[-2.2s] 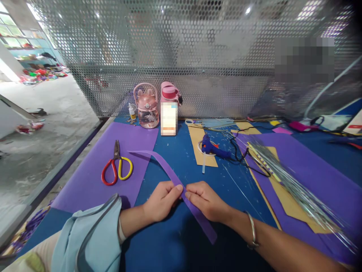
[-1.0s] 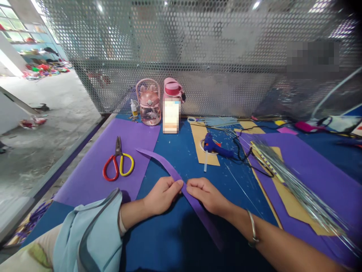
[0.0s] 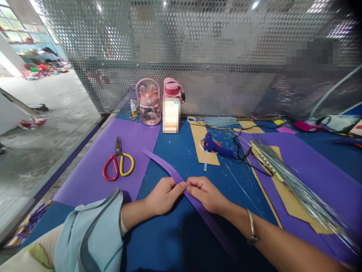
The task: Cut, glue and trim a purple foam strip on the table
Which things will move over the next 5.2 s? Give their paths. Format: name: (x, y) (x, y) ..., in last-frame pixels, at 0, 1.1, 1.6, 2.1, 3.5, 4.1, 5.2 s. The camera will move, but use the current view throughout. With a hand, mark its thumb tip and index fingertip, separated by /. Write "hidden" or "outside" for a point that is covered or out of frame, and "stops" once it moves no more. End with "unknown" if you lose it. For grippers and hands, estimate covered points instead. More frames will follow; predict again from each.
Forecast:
purple foam strip: (192, 201) (196, 204) (196, 203) (195, 205) (198, 208) (201, 210) (195, 214)
left hand: (187, 182)/(177, 198) (183, 178)/(176, 197) (184, 179)/(176, 197) (185, 180)/(176, 198) (185, 181)/(178, 195) (184, 177)/(176, 192) (186, 184)/(184, 193)

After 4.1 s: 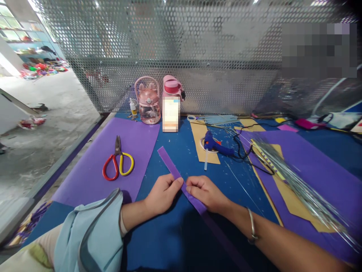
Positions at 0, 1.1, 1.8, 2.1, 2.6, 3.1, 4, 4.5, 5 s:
purple foam strip: (201, 210) (195, 214) (197, 220) (195, 219) (194, 221) (190, 224) (189, 227) stops
left hand: (183, 177)/(176, 192) (186, 184)/(184, 192) (183, 181)/(176, 193) (185, 182)/(176, 196) (186, 184)/(176, 198) (190, 188)/(178, 201) (190, 191)/(179, 205) (189, 194)/(177, 203) (189, 196)/(177, 203)
right hand: (186, 188)/(193, 195) (186, 186)/(191, 192) (186, 186)/(195, 195) (186, 185)/(196, 194) (186, 183)/(196, 193) (187, 181)/(193, 190) (189, 179)/(192, 189) (190, 177)/(190, 185) (190, 177)/(192, 185)

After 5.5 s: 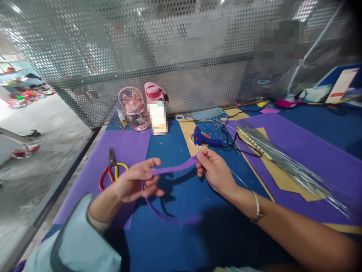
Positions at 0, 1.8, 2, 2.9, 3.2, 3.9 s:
purple foam strip: (147, 198) (149, 176) (154, 178) (149, 166) (151, 166) (154, 167)
left hand: (154, 177)/(163, 165) (123, 150)/(129, 153) (128, 153)/(132, 157) (176, 176)/(173, 193) (179, 179)/(173, 197) (176, 178)/(174, 194)
right hand: (196, 153)/(197, 158) (191, 204)/(198, 210) (190, 200)/(196, 207) (179, 187)/(187, 200) (182, 187)/(190, 198) (183, 186)/(192, 195)

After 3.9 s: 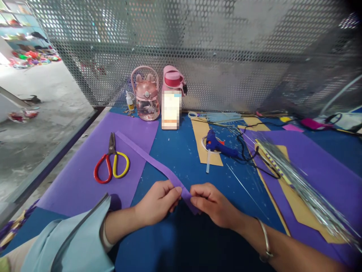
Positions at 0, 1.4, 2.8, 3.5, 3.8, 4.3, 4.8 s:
purple foam strip: (159, 166) (168, 176) (175, 184) (181, 191) (182, 191) (184, 198) (187, 206)
left hand: (184, 186)/(178, 203) (187, 190)/(177, 205) (187, 191)/(178, 206) (186, 193)/(180, 207) (185, 191)/(179, 207) (187, 193)/(176, 210) (187, 193)/(176, 209)
right hand: (189, 196)/(198, 208) (190, 194)/(200, 204) (188, 196)/(199, 207) (188, 195)/(194, 206) (187, 195)/(193, 204) (187, 196)/(192, 191) (185, 197)/(194, 194)

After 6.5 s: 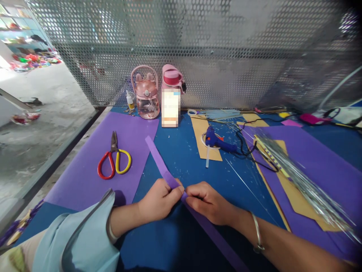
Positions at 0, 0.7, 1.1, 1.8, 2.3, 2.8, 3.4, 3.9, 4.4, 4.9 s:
purple foam strip: (193, 212) (195, 209) (193, 210) (192, 210) (195, 212) (199, 216) (202, 218) (208, 219) (212, 218) (216, 219)
left hand: (184, 187)/(179, 198) (183, 189)/(180, 201) (182, 190)/(177, 202) (180, 187)/(172, 200) (176, 182)/(171, 199) (175, 183)/(171, 200) (177, 182)/(171, 199) (174, 177)/(170, 195) (170, 173)/(163, 190) (159, 162)/(156, 178)
right hand: (185, 197)/(202, 205) (183, 197)/(198, 205) (182, 201)/(199, 207) (182, 198)/(199, 204) (184, 202)/(202, 207) (186, 203)/(203, 207) (189, 207)/(205, 208) (194, 207)/(208, 207) (197, 208)/(212, 208) (196, 207)/(209, 206)

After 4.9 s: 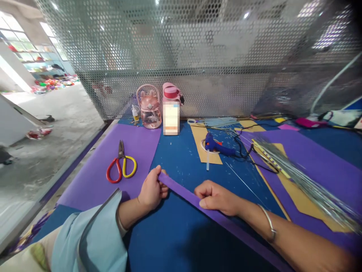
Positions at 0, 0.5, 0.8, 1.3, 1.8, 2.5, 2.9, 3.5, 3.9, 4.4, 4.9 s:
purple foam strip: (218, 217) (214, 233) (210, 223) (192, 197) (190, 193) (190, 191) (187, 192) (194, 269) (196, 254) (176, 205) (163, 185)
red and yellow scissors: (122, 162) (122, 162) (122, 162) (122, 162) (122, 162) (122, 162) (122, 162) (122, 162) (118, 157) (251, 157) (231, 179)
left hand: (163, 166)/(160, 180) (159, 159)/(160, 177) (165, 161)/(160, 177) (176, 169)/(170, 183) (180, 171)/(169, 189) (181, 175)/(171, 189) (183, 178)/(174, 191) unknown
right hand: (198, 206)/(211, 205) (190, 207)/(201, 208) (190, 204)/(203, 206) (187, 198)/(197, 212) (187, 192)/(197, 207) (188, 190)/(198, 205) (188, 191)/(196, 199) (134, 180)/(140, 179) (117, 156)/(121, 152) (240, 163)/(239, 162) (221, 179)/(220, 173)

